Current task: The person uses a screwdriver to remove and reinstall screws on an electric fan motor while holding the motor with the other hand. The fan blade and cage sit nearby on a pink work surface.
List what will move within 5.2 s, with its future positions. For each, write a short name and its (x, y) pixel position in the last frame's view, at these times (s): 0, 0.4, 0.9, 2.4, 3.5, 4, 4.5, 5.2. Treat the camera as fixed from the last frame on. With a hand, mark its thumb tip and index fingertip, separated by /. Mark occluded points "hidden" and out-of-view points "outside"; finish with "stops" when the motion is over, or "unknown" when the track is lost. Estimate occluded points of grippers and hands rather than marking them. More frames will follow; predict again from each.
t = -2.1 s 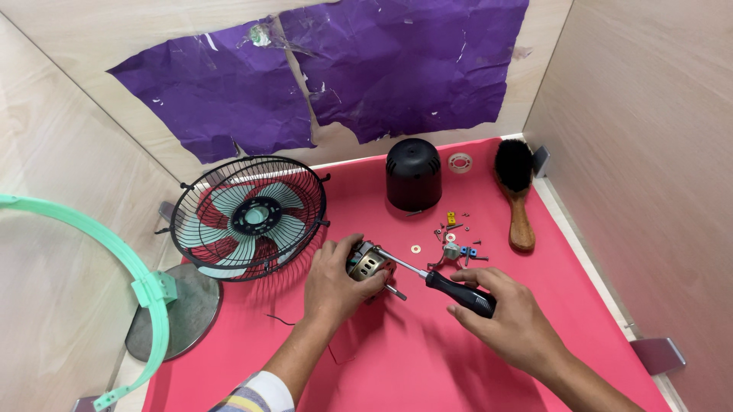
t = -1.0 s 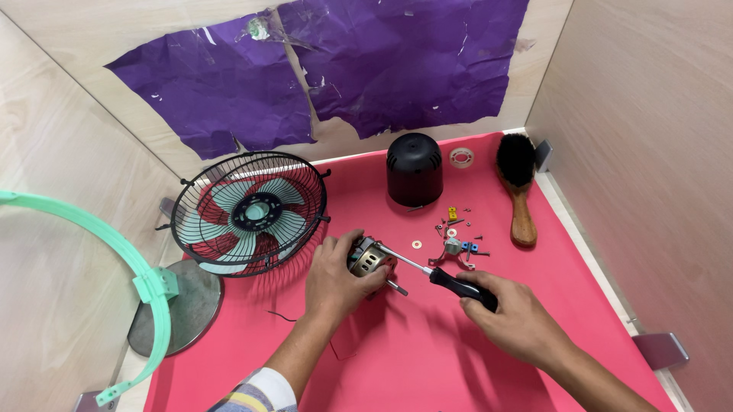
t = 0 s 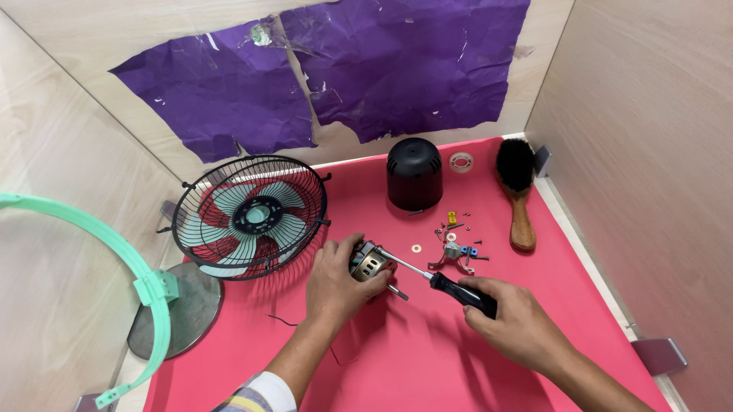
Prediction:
black-handled screwdriver: (441, 283) (445, 284) (447, 283) (464, 291) (459, 278) (462, 279) stops
left hand: (390, 280)/(360, 240) (373, 233)/(364, 238) (365, 236)/(358, 236) (408, 228)/(399, 233) (416, 239)/(405, 242) (402, 234)/(395, 244) (399, 229)/(391, 239) (390, 230)/(391, 239)
right hand: (469, 312)/(468, 287) (461, 311)/(462, 271) (470, 314)/(468, 282) (485, 320)/(483, 295) (480, 308)/(480, 277) (405, 272)/(409, 250) (397, 265)/(397, 253) (396, 254)/(393, 250)

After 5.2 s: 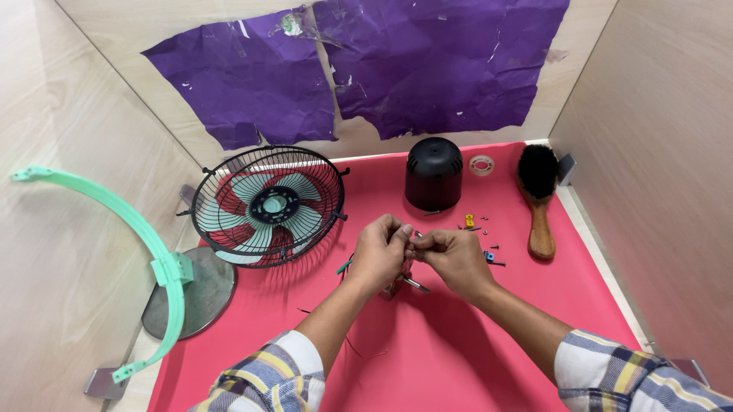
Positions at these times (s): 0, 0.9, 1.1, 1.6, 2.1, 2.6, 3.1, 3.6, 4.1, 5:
left hand: (409, 225)/(408, 235) (393, 220)/(396, 227) (395, 222)/(397, 226) (399, 231)/(398, 224) (406, 232)/(405, 223) (416, 240)/(413, 230) (415, 249)/(412, 236) (418, 248)/(416, 232) (420, 240)/(410, 224) (423, 247)/(422, 229)
right hand: (413, 250)/(410, 246) (445, 254)/(442, 249) (424, 262)/(420, 248) (421, 257)/(412, 255) (420, 233)/(422, 220) (442, 240)/(433, 239) (443, 246)/(433, 245) (441, 249)/(429, 257) (443, 244)/(431, 252) (442, 244)/(430, 252)

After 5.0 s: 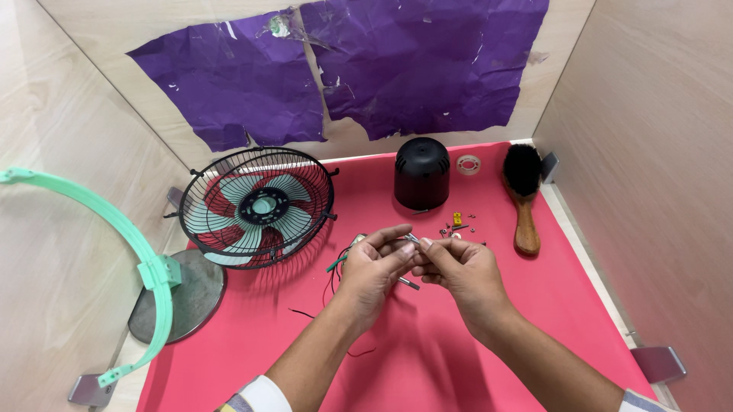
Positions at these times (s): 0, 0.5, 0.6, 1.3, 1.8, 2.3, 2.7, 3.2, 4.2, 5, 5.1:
long silver screw: (415, 240) (417, 241) (416, 241) (418, 241) (421, 243) (418, 244) (420, 244) (419, 245) (475, 249) (475, 243) (474, 243)
left hand: (409, 245)/(408, 228) (408, 242)/(410, 230) (411, 251)/(410, 227) (412, 256)/(413, 229) (414, 246)/(414, 231) (416, 254)/(419, 234) (419, 246)/(426, 246) (420, 255)/(422, 234) (391, 259)/(377, 229) (389, 284)/(365, 225) (387, 285)/(365, 227)
right hand: (429, 241)/(416, 250) (427, 246)/(415, 254) (430, 244)/(417, 251) (433, 246)/(420, 253) (431, 249)/(419, 257) (434, 247)/(422, 257) (433, 249)/(423, 258) (434, 247)/(423, 258) (478, 248)/(485, 251) (477, 245)/(481, 245) (480, 245)/(483, 242)

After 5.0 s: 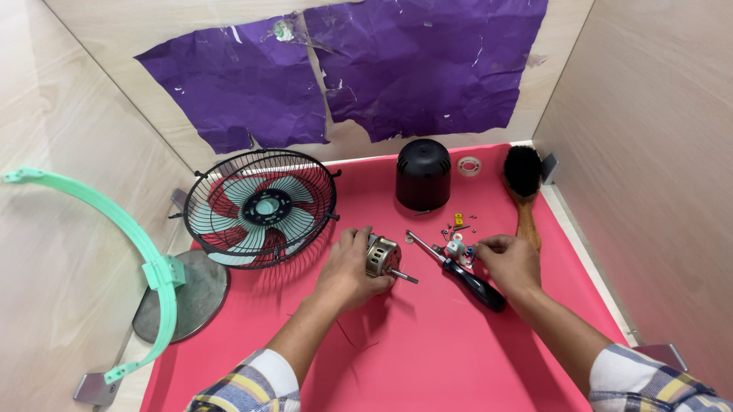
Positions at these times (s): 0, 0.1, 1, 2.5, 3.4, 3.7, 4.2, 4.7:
black-handled screwdriver: (458, 272) (458, 272) (449, 276) (445, 287) (438, 292) (432, 292) stops
metal fan motor: (379, 259) (378, 259) (372, 267) (360, 278) (360, 260) (362, 259) (365, 256) (368, 263)
left hand: (390, 285)/(366, 227) (388, 286)/(366, 228) (379, 291)/(350, 249) (345, 289)/(367, 248) (341, 281)/(364, 233) (349, 275)/(366, 235) (363, 278)/(363, 227) (360, 276)/(357, 232)
right hand: (477, 247)/(480, 247) (479, 247)/(483, 244) (457, 292)/(464, 286) (464, 292)/(449, 289) (457, 299)/(439, 289) (451, 301)/(435, 288) (451, 304)/(442, 281) (456, 295)/(441, 288)

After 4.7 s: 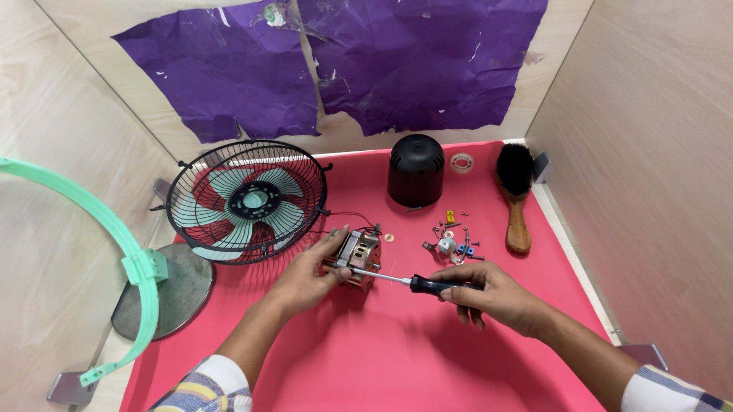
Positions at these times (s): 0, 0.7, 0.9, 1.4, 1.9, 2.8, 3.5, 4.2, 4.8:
left hand: (348, 272)/(346, 226) (347, 270)/(345, 225) (340, 260)/(334, 229) (331, 263)/(331, 260) (329, 260)/(330, 263) stops
right hand: (445, 292)/(430, 285) (438, 308)/(430, 285) (443, 303)/(430, 289) (440, 301)/(426, 286) (441, 303)/(434, 285) (444, 303)/(439, 293) (454, 305)/(443, 293) (447, 310)/(437, 284) (442, 311)/(433, 287)

